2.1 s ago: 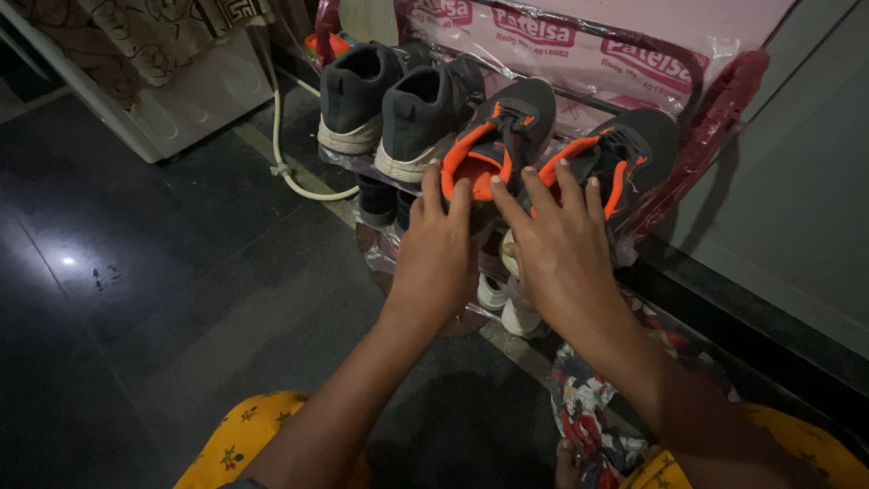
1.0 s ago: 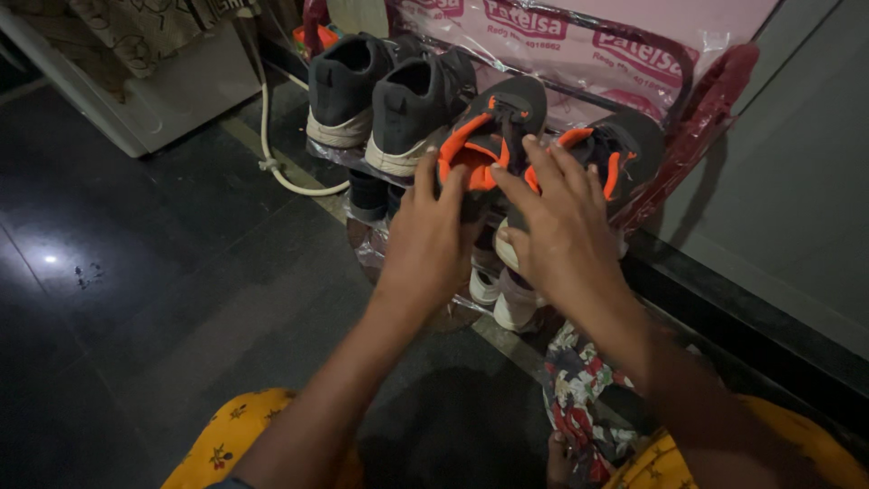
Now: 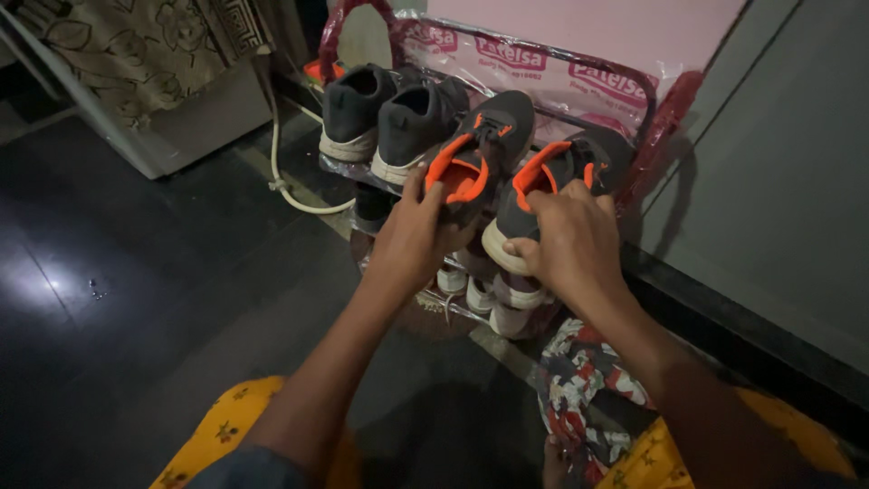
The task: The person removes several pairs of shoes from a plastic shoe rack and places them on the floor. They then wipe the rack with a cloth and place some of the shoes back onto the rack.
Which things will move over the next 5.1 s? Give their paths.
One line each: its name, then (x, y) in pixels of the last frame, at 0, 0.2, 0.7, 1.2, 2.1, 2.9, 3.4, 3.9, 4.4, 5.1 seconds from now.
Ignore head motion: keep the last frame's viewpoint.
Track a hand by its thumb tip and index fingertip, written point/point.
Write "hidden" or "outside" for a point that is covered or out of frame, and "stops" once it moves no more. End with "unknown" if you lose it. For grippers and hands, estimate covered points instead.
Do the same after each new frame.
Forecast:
dark sneaker with orange lining: (563, 183) (556, 184) (557, 159) (542, 102) (298, 349) (294, 351) (294, 351) (294, 351) (294, 348) (197, 380)
dark sneaker with orange lining: (478, 153) (480, 159) (476, 162) (450, 179) (421, 210) (448, 181) (287, 237) (200, 375) (225, 397) (225, 397)
left hand: (454, 230)/(440, 185) (464, 223)/(452, 174) (450, 223)/(443, 182) (443, 229)/(436, 165) (185, 392)/(192, 363) (241, 368)/(249, 337) (196, 365)/(194, 347) (155, 402)/(144, 401) (150, 411)/(147, 402) (183, 397)/(194, 384)
right hand: (508, 250)/(529, 215) (506, 247)/(528, 204) (505, 235)/(524, 191) (488, 195)/(509, 155) (317, 385)/(314, 384) (428, 257)/(444, 225) (323, 360)/(305, 355) (248, 420)/(227, 408) (317, 383)/(351, 343) (307, 323)/(303, 289)

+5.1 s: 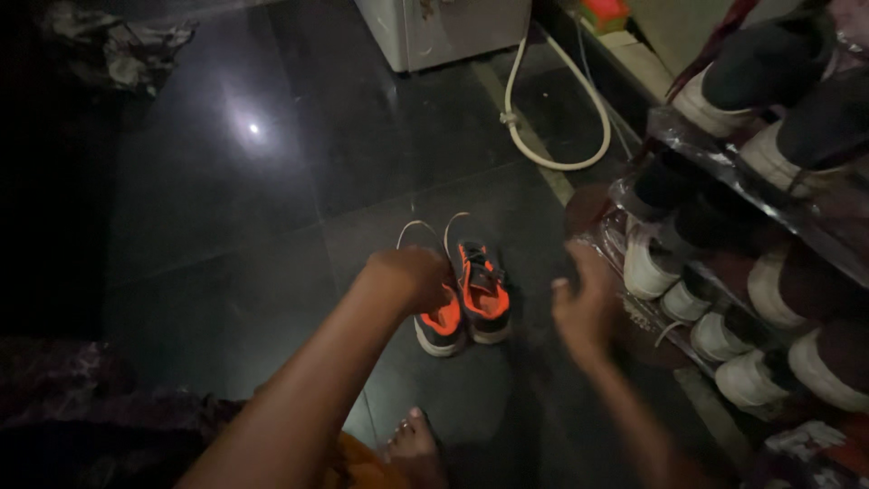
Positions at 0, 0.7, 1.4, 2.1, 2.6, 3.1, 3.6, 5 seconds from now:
gray sneaker with white sole: (815, 133) (829, 125) (836, 124) (667, 173) (622, 166) (632, 210) (427, 344) (356, 264)
gray sneaker with white sole: (754, 79) (754, 79) (754, 79) (754, 79) (754, 79) (754, 79) (754, 79) (749, 106)
left hand: (444, 304)/(447, 293) (529, 294)/(516, 289) (470, 295)/(462, 282) (560, 224)/(557, 222) (587, 184)/(615, 212) (620, 216)/(604, 225) (438, 294)/(424, 245) (435, 319)/(426, 284)
right hand: (557, 283)/(572, 249) (812, 162)/outside (822, 140)/(859, 118) (642, 285)/(679, 260) (652, 322)/(694, 277) (631, 331)/(672, 287) (446, 388)/(454, 369) (731, 114)/(773, 86)

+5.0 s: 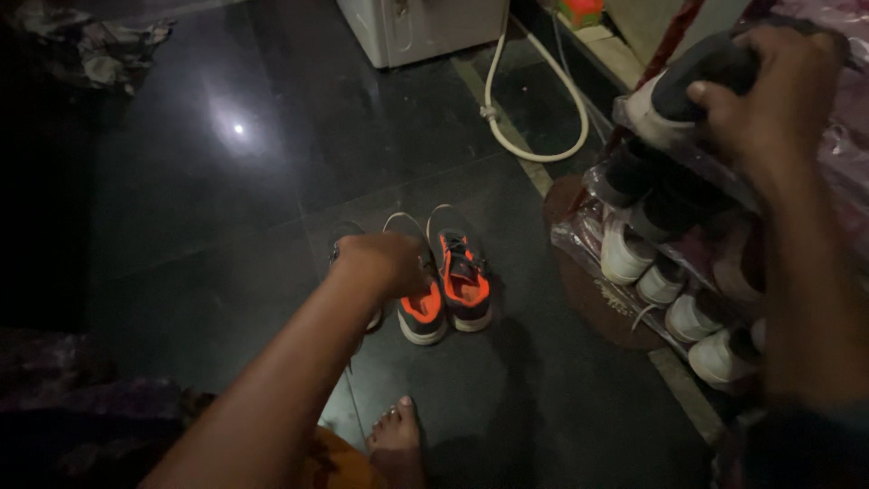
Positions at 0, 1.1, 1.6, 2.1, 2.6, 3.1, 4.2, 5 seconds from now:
gray sneaker with white sole: (713, 82) (401, 185) stops
black leather shoe: (668, 211) (668, 211) (667, 218) (650, 247) (567, 265) (364, 198) (366, 216) (366, 216)
navy and maroon sneaker: (740, 258) (740, 258) (740, 258) (740, 258) (740, 258) (740, 258) (743, 267) (449, 207)
left hand: (420, 304)/(410, 271) (416, 288)/(383, 274) (417, 295)/(407, 268) (435, 272)/(418, 254) (411, 271)/(392, 240) (396, 257)/(389, 218) (451, 255)/(450, 224) (434, 263)/(420, 241)
right hand: (696, 90)/(734, 60) (607, 222)/(645, 168) (660, 227)/(675, 219) (613, 278)/(630, 268) (570, 266)/(583, 253) (393, 278)/(388, 243) (707, 283)/(704, 270) (428, 295)/(409, 269)

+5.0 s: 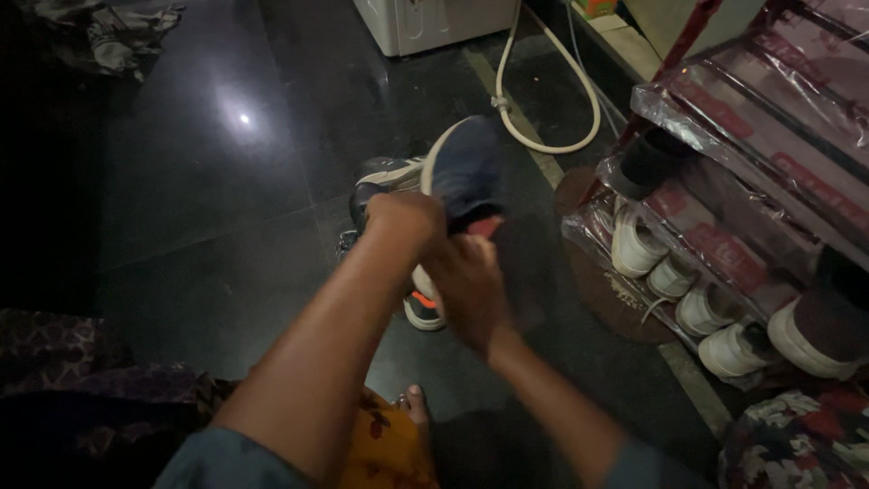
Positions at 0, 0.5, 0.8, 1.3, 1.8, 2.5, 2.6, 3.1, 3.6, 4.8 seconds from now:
navy and maroon sneaker: (459, 190) (446, 247) stops
navy and maroon sneaker: (821, 326) (821, 326) (838, 320) (737, 327) (490, 308) (369, 206) (371, 212) (282, 262) stops
black leather shoe: (645, 163) (645, 163) (645, 163) (645, 163) (645, 163) (645, 163) (645, 163) (645, 163) (636, 153) (475, 331)
left hand: (443, 245)/(429, 223) (451, 240)/(443, 224) (473, 243)/(460, 232) (483, 247)/(485, 228) (458, 229)/(449, 212) (368, 245)/(358, 207) (374, 243)/(363, 221) (433, 233)/(423, 215) (460, 224)/(449, 213) (430, 229)/(418, 211)
right hand: (437, 276)/(419, 250) (607, 311)/(623, 274) (783, 344)/(862, 295) (715, 336)/(739, 320) (505, 347)/(500, 329) (368, 277)/(349, 253) (380, 290)/(354, 258) (621, 283)/(639, 244) (629, 173)/(666, 126) (493, 373)/(487, 348)

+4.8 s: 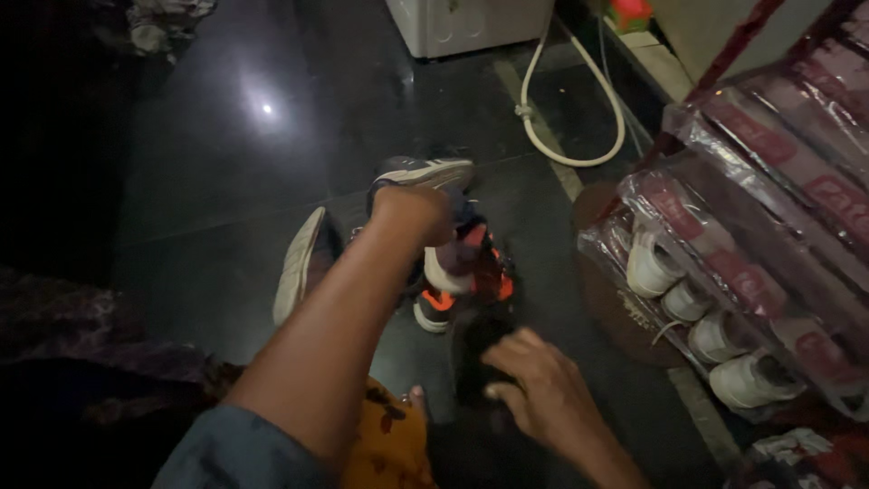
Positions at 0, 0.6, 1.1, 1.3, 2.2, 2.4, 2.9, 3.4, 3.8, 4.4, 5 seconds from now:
black leather shoe: (482, 346) (370, 197) (345, 215) (333, 224) stops
white lace-up shoe: (652, 265) (652, 265) (652, 265) (652, 265) (648, 265) (648, 278) (581, 359) (533, 242) (324, 233) (347, 236) (347, 236)
left hand: (445, 238)/(434, 219) (357, 247)/(356, 233) (382, 242)/(371, 222) (402, 238)/(392, 221) (455, 254)/(437, 227) (456, 245)/(438, 227) (459, 238)/(447, 219) (433, 240)/(433, 217) (420, 236)/(417, 222) (438, 243)/(427, 225) (458, 251)/(444, 238)
right hand: (497, 389)/(493, 363) (404, 284)/(375, 254) (482, 366)/(460, 345) (566, 342)/(566, 314) (645, 297)/(656, 260) (633, 311)/(650, 293) (573, 425)/(580, 401) (516, 298)/(522, 280) (416, 316)/(416, 271) (664, 329)/(705, 289) (655, 332)/(662, 316)

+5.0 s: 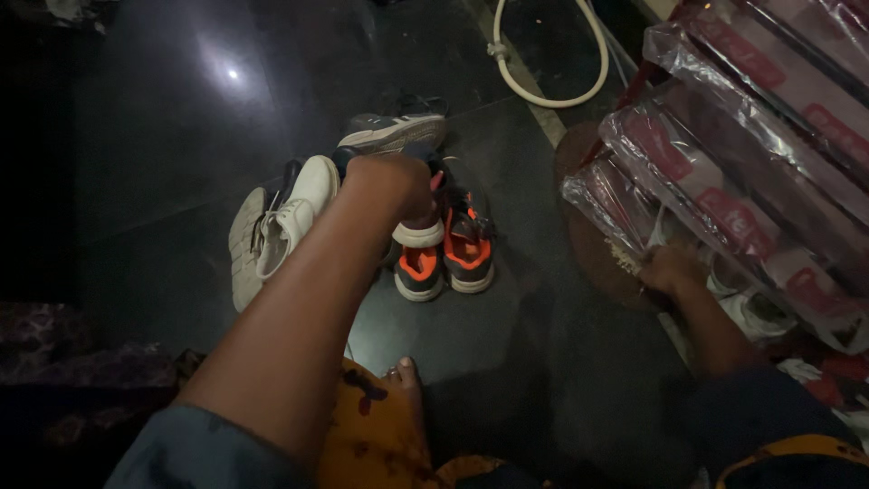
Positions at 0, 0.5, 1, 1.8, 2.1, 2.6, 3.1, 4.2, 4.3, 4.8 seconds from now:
white lace-up shoe: (665, 238) (662, 239) (672, 243) (569, 304) (522, 197) (334, 208) (377, 161) (377, 161) (377, 161) hidden
white sneaker: (726, 273) (726, 273) (726, 273) (726, 273) (726, 273) (726, 273) (712, 285) (694, 275) (681, 281) (521, 231)
left hand: (422, 217)/(407, 203) (421, 216)/(410, 199) (422, 225)/(407, 204) (411, 217)/(410, 192) (396, 210)/(394, 173) (384, 209)/(378, 188) (396, 213)/(392, 205) (436, 210)/(417, 198) (439, 209)/(418, 199) (404, 182)/(397, 167)
right hand: (641, 277)/(648, 261) (640, 254)/(650, 232) (665, 248)/(669, 257) (566, 340)/(580, 329) (511, 261)/(525, 242) (424, 255)/(418, 242) (702, 302)/(730, 263) (696, 283)/(706, 298) (683, 286)/(693, 290) (510, 308)/(513, 296)

